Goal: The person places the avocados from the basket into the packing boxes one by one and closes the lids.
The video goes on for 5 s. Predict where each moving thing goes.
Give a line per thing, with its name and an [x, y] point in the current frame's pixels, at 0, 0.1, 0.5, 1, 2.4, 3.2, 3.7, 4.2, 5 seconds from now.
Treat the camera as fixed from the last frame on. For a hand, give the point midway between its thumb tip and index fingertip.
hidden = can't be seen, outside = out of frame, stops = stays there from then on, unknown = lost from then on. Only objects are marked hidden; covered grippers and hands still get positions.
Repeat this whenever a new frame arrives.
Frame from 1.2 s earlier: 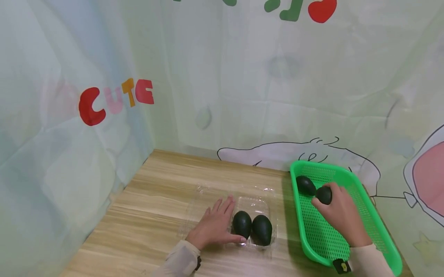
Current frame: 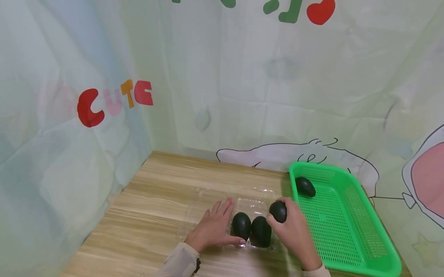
dark green avocado: [278, 211] [274, 211] [263, 205] [258, 194] [249, 190] [245, 202] [247, 205] stops
right hand: [264, 206] [260, 205] [250, 201] [245, 191] [240, 186] [240, 192] [251, 190] [283, 180] [300, 179]

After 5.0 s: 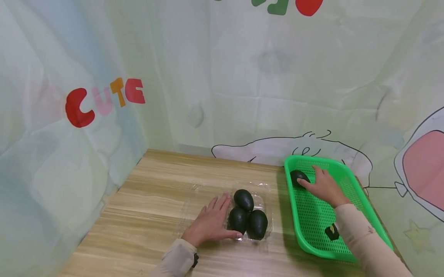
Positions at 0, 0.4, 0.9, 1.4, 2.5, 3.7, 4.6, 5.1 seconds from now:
dark green avocado: [299, 178] [299, 178] [299, 178] [296, 177] [296, 179] [300, 182] [307, 183] [311, 184]
right hand: [295, 172] [294, 172] [289, 173] [285, 175] [283, 178] [289, 181] [296, 182] [300, 182]

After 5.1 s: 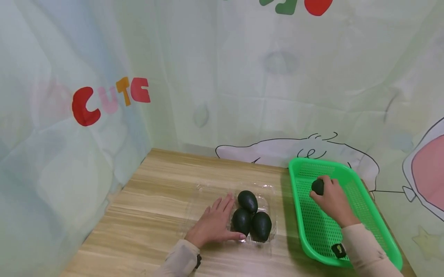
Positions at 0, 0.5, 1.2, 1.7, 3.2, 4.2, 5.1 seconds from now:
dark green avocado: [318, 187] [324, 190] [327, 200] [326, 206] [280, 199] [267, 184] [262, 183]
right hand: [305, 184] [309, 186] [312, 193] [310, 197] [266, 193] [255, 179] [251, 180]

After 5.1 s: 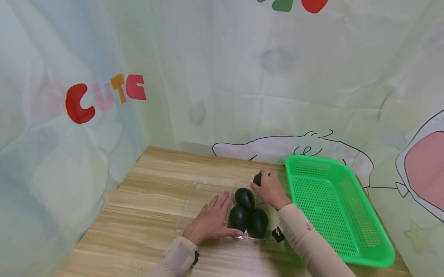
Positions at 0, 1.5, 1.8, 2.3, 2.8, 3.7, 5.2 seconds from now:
dark green avocado: [259, 180] [255, 193] [256, 193] [259, 197] stops
clear plastic clamshell box: [230, 210] [230, 210] [230, 210] [230, 210] [230, 210] [230, 210] [250, 206]
right hand: [248, 177] [245, 186] [245, 187] [251, 180] [258, 176] [254, 183] [262, 166]

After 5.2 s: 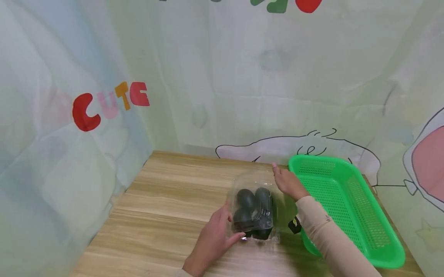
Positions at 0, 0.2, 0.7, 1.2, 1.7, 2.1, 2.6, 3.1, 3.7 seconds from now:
left hand: [229, 217] [232, 228] [234, 232] [237, 224] stops
right hand: [265, 167] [264, 174] [263, 186] [264, 187] [263, 187] [265, 189] [268, 204] unknown

